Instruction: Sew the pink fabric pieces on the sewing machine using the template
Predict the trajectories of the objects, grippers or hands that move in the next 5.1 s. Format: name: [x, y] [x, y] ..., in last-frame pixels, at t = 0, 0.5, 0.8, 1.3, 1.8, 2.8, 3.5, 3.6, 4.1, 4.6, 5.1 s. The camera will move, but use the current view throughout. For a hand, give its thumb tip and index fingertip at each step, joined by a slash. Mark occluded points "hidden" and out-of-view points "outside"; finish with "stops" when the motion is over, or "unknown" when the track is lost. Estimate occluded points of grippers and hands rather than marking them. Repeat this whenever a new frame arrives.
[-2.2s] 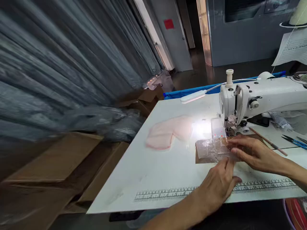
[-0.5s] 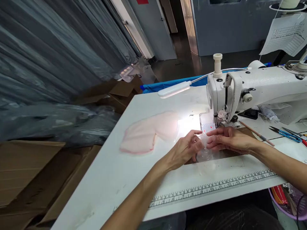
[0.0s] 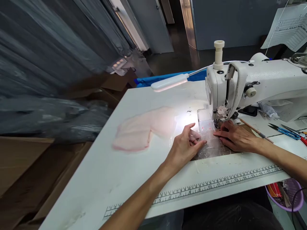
sheer pink fabric piece: [207, 141] [208, 139] [209, 139] [208, 140] [207, 140] [210, 137] [209, 137] [210, 137] [210, 136] [210, 132] [210, 130]
left hand: [205, 140]/[197, 125] [204, 143]/[204, 131] [212, 161]/[213, 160] [214, 158]/[215, 160] [212, 158]/[213, 161] [213, 133]/[213, 126] [214, 133]/[214, 126] [214, 134]/[213, 129] [215, 139]/[215, 135] [215, 132]/[214, 127] [212, 137]/[215, 137]
right hand: [220, 138]/[213, 134] [221, 139]/[212, 134] [222, 139]/[213, 134] [223, 141]/[214, 138] [226, 144]/[215, 143] [223, 139]/[213, 138] [224, 139]/[215, 138] [225, 139]/[216, 138] [224, 139]/[215, 137] [223, 138]/[214, 134] [230, 130]/[222, 128]

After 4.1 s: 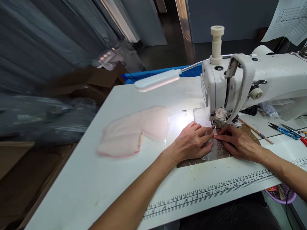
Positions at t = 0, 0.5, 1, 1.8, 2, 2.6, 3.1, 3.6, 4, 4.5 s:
sheer pink fabric piece: [208, 138] [208, 134] [208, 132] [208, 133] [209, 135] [208, 136] [206, 132] [205, 128] [204, 125] [203, 123]
left hand: [213, 142]/[213, 137] [213, 134]/[212, 128] [210, 141]/[213, 140] [212, 141]/[213, 144] [214, 143]/[215, 146] [214, 146]/[214, 147] [210, 150]/[213, 145] [210, 147]/[216, 137] [210, 145]/[214, 133] [212, 144]/[212, 129]
right hand: [222, 141]/[213, 139] [222, 141]/[212, 136] [230, 132]/[220, 130] [225, 131]/[222, 135] [224, 133]/[218, 135] [222, 140]/[212, 137] [221, 137]/[213, 133] [221, 139]/[214, 135] [222, 136]/[214, 132] [228, 121]/[229, 129]

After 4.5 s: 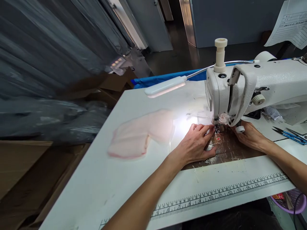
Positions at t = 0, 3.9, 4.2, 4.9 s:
sheer pink fabric piece: hidden [192, 159] [194, 158] [219, 150]
left hand: [216, 147]/[215, 132] [111, 141]/[103, 152] [122, 140]/[107, 149] [141, 141]/[133, 136]
right hand: [231, 125]/[232, 132] [187, 162]/[200, 166] [191, 168]/[205, 166] [236, 158]/[233, 148]

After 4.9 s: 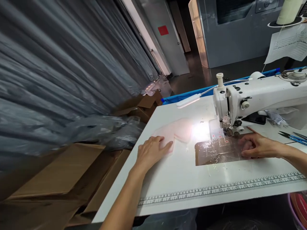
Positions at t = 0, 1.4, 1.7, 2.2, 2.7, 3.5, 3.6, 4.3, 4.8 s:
sheer pink fabric piece: [225, 149] [228, 146] [216, 149] [217, 149] [216, 148] [216, 148] [216, 148] [219, 144] [219, 143]
left hand: [167, 141]/[162, 139] [221, 154]/[220, 148] [208, 140]/[213, 139] [212, 146]/[208, 134] [212, 144]/[205, 134] [212, 143]/[205, 134] [210, 140]/[204, 132] [223, 138]/[221, 137] [222, 139]/[223, 134]
right hand: [240, 155]/[239, 148] [238, 139]/[240, 138] [215, 147]/[218, 144] [230, 148]/[223, 146] [232, 146]/[223, 143] [233, 152]/[223, 152] [233, 152]/[223, 152] [232, 147]/[223, 145] [231, 146]/[224, 145]

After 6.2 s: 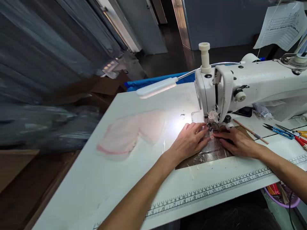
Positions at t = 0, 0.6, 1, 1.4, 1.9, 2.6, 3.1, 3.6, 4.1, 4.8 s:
sheer pink fabric piece: [206, 135] [206, 139] [206, 139] [205, 137] [205, 140] [202, 133] [202, 131] [201, 126] [200, 124] [194, 120]
left hand: [208, 136]/[208, 130] [207, 145]/[207, 148] [209, 146]/[210, 146] [208, 147]/[211, 149] [209, 152]/[211, 152] [208, 149]/[211, 144] [207, 147]/[211, 138] [208, 146]/[211, 134] [208, 144]/[209, 132] [202, 126]/[202, 118]
right hand: [220, 139]/[211, 136] [221, 143]/[216, 140] [214, 145]/[212, 145] [218, 138]/[210, 134] [217, 142]/[209, 139] [216, 139]/[209, 135] [217, 140]/[210, 136] [217, 139]/[209, 133] [223, 123]/[222, 129] [222, 134]/[216, 132]

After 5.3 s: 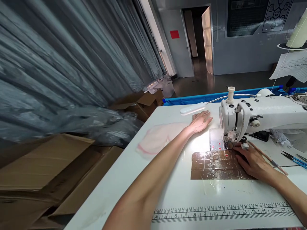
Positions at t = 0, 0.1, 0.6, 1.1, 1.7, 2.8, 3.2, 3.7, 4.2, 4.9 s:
sheer pink fabric piece: hidden hidden hidden [186, 133] [180, 135] [217, 166] [222, 167] [222, 195] [229, 162] [228, 163]
left hand: [210, 118]/[211, 117] [207, 121]/[207, 115] [199, 133]/[201, 130] [198, 125]/[198, 126] [189, 123]/[188, 120] [222, 174]/[222, 176] [215, 149]/[215, 149] [222, 179]/[216, 178] [215, 142]/[216, 143] [216, 177]/[224, 164]
right hand: [237, 154]/[232, 151] [237, 154]/[232, 151] [237, 153]/[232, 149] [236, 153]/[232, 151] [237, 156]/[231, 151] [238, 153]/[233, 149] [240, 149]/[235, 154] [240, 192]/[227, 183] [238, 146]/[245, 152] [236, 153]/[239, 156]

